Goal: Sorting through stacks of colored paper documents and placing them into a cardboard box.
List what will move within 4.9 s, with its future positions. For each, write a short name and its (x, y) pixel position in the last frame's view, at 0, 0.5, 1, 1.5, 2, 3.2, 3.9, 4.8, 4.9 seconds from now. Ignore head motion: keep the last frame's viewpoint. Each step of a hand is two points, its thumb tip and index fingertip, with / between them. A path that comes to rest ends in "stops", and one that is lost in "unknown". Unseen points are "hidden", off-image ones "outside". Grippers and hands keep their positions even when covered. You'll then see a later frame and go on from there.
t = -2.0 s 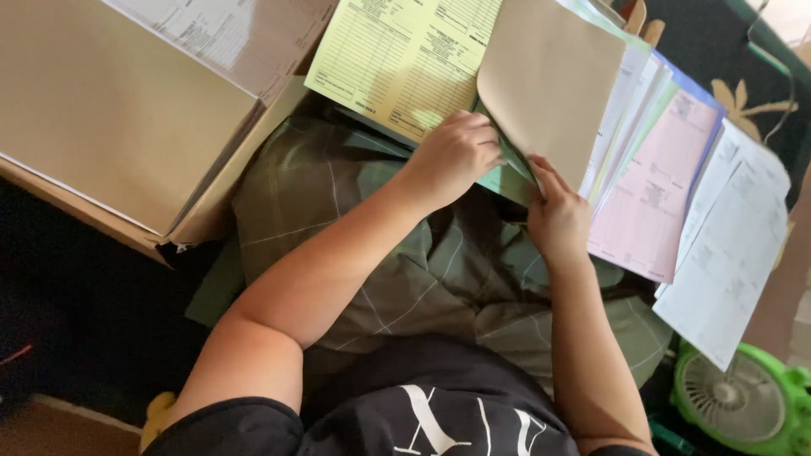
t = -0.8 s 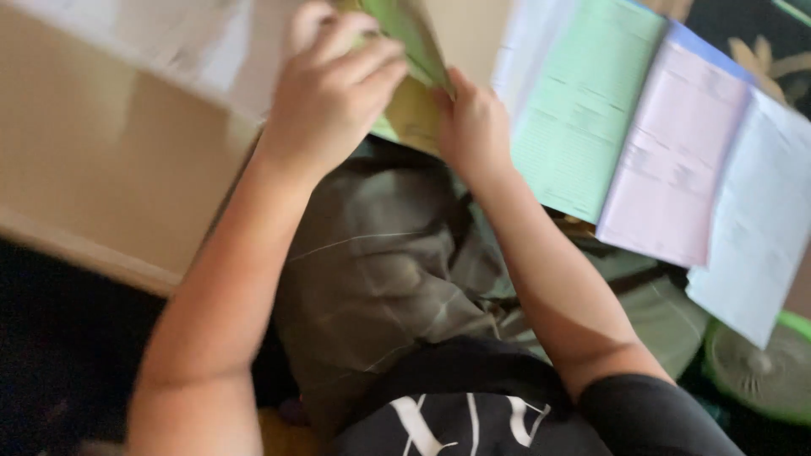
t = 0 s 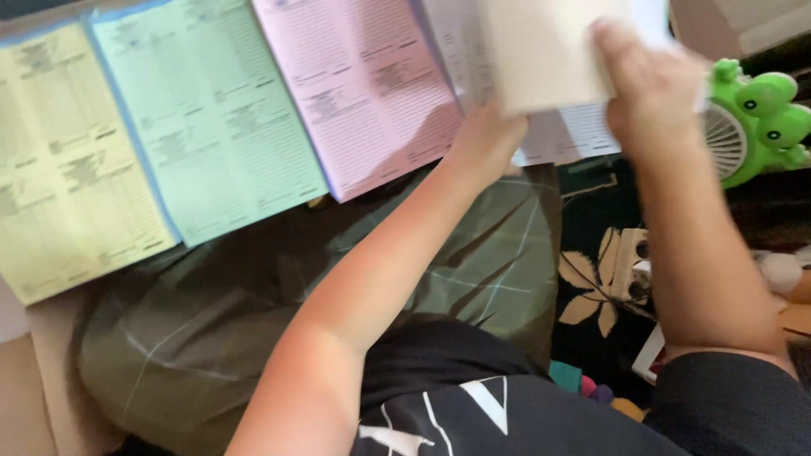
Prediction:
thick bundle of colored forms with brown cover: (564, 44) (537, 63) (527, 61) (474, 5) (360, 73) (362, 76) (362, 79) (188, 67) (176, 81)
left hand: (537, 136)/(522, 112) (513, 149)/(505, 147) (518, 146)/(515, 150) (380, 189)/(365, 169) (362, 184)/(357, 197) (362, 181)/(356, 185) (360, 174)/(356, 181) (236, 233)/(204, 194) (234, 235)/(209, 208)
right hand: (637, 75)/(601, 28) (560, 132)/(536, 110) (540, 155)/(530, 111) (530, 60)/(480, 9) (421, 151)/(389, 139) (414, 170)/(390, 139) (423, 167)/(390, 141) (293, 114)/(236, 96) (257, 138)/(243, 136)

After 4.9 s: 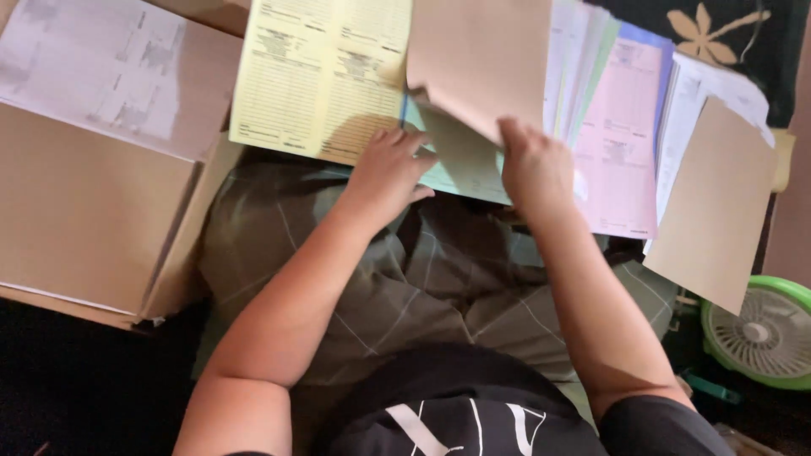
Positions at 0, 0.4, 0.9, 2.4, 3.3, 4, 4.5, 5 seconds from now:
thick bundle of colored forms with brown cover: (494, 57) (478, 78) (473, 82) (375, 7) (318, 64) (485, 36) (526, 131) (638, 78)
left hand: (430, 197)/(433, 164) (433, 191)/(424, 174) (430, 185)/(420, 174) (294, 165)/(284, 129) (264, 143)/(248, 155) (300, 9)/outside (454, 102)/(421, 79) (478, 113)/(452, 39)
right hand: (514, 137)/(502, 128) (487, 182)/(475, 159) (460, 201)/(467, 164) (387, 57)/(373, 58) (317, 142)/(318, 123) (543, 63)/(552, 42) (629, 145)/(622, 144) (689, 183)/(723, 140)

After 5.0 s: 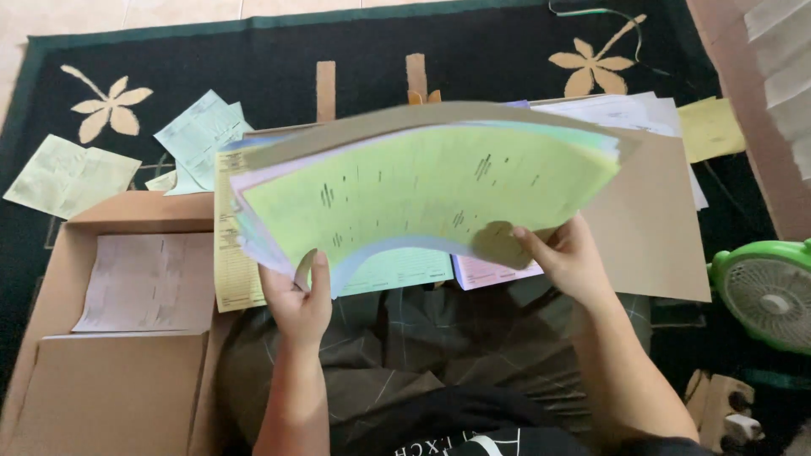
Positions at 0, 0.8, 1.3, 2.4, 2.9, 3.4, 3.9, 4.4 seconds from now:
thick bundle of colored forms with brown cover: (424, 187) (423, 161) (422, 193) (408, 174) (416, 194) (415, 223) (403, 189) (405, 194)
left hand: (323, 255)/(283, 223) (335, 240)/(322, 210) (381, 220)/(388, 191) (316, 245)/(295, 210) (373, 229)/(378, 207) (328, 235)/(295, 211) (346, 214)/(348, 192) (347, 214)/(301, 211)
right hand: (517, 232)/(526, 192) (509, 214)/(509, 189) (465, 210)/(457, 187) (505, 221)/(507, 192) (451, 215)/(453, 195) (505, 212)/(510, 185) (459, 207)/(450, 184) (465, 203)/(485, 182)

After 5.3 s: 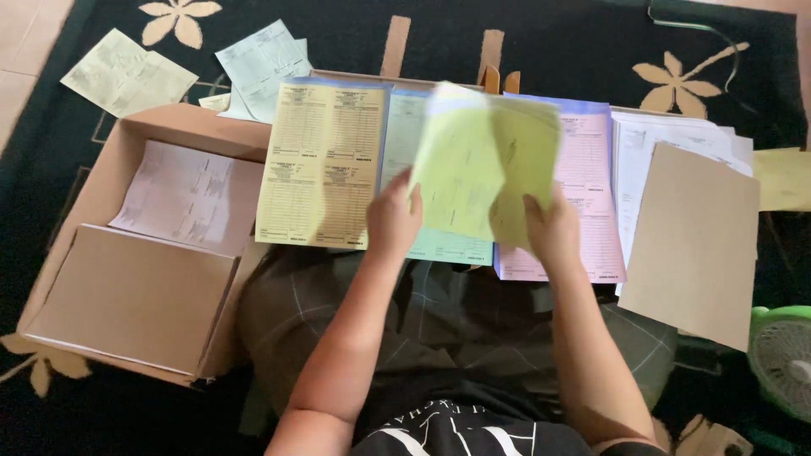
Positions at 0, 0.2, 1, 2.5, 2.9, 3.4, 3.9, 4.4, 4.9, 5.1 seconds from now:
thick bundle of colored forms with brown cover: (484, 167) (484, 168) (476, 172) (481, 191) (477, 161) (482, 192) (486, 199) (470, 205) (483, 210) (486, 204)
left hand: (420, 186)/(419, 167) (420, 183)/(434, 162) (415, 183)/(424, 164) (378, 193)/(346, 154) (405, 157)/(404, 145) (385, 202)/(362, 163) (373, 188)/(378, 191) (382, 221)/(363, 170) (385, 210)/(364, 178) (396, 205)/(381, 191)
right hand: (525, 197)/(536, 181) (526, 198)/(524, 182) (522, 198)/(521, 187) (580, 207)/(624, 170) (538, 170)/(547, 145) (570, 218)/(590, 188) (576, 205)/(592, 207) (558, 233)/(583, 181) (571, 228)/(586, 189) (560, 227)/(562, 195)

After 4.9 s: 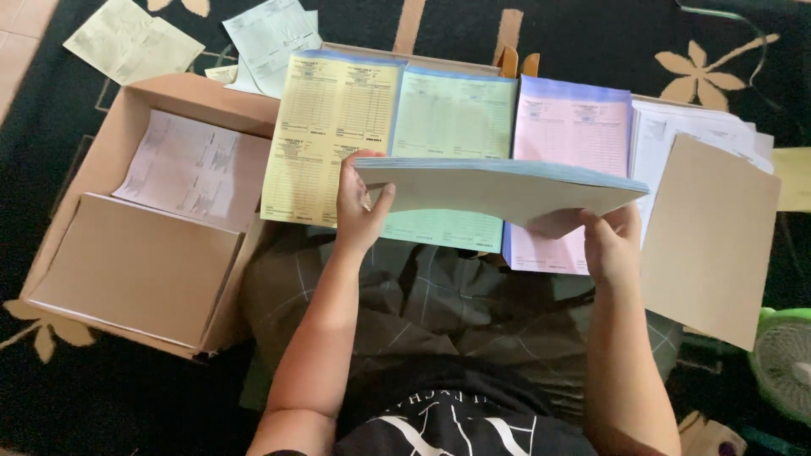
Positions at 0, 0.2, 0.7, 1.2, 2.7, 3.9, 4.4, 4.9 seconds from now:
thick bundle of colored forms with brown cover: (497, 190) (500, 184) (443, 187) (223, 187) (209, 158) (193, 170) stops
left hand: (395, 186)/(375, 152) (406, 182)/(391, 168) (345, 194)/(340, 158) (100, 195)/(96, 166) (117, 246)/(87, 246) (136, 252)/(97, 247) (560, 344)/(572, 348) (645, 262)/(662, 242)
right hand: (584, 213)/(603, 173) (573, 212)/(577, 180) (536, 235)/(577, 258) (340, 211)/(349, 230) (257, 154)/(282, 148) (557, 339)/(542, 328) (705, 340)/(735, 322) (685, 313)/(706, 280)

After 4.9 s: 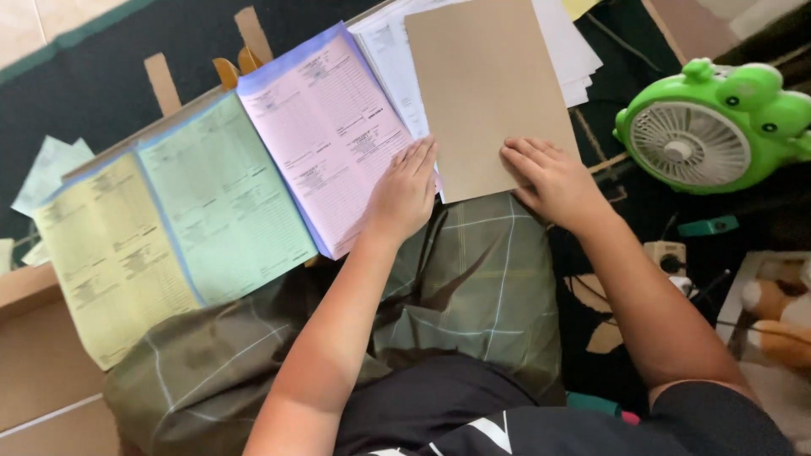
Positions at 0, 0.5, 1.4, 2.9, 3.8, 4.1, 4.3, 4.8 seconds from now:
brown cover sheet with a few forms: (490, 99) (489, 82) (487, 97) (326, 118) (212, 195) stops
left hand: (432, 177)/(434, 148) (442, 166)/(432, 133) (459, 189)/(453, 190) (261, 256)/(246, 247) (253, 289)/(239, 286) (253, 289)/(241, 285) (254, 293)/(241, 282) (254, 289)/(239, 278)
right hand: (514, 190)/(502, 151) (533, 153)/(519, 137) (513, 175)/(492, 154) (370, 159)/(385, 163) (237, 290)/(209, 270) (251, 295)/(214, 267) (254, 289)/(218, 266) (250, 299)/(217, 267)

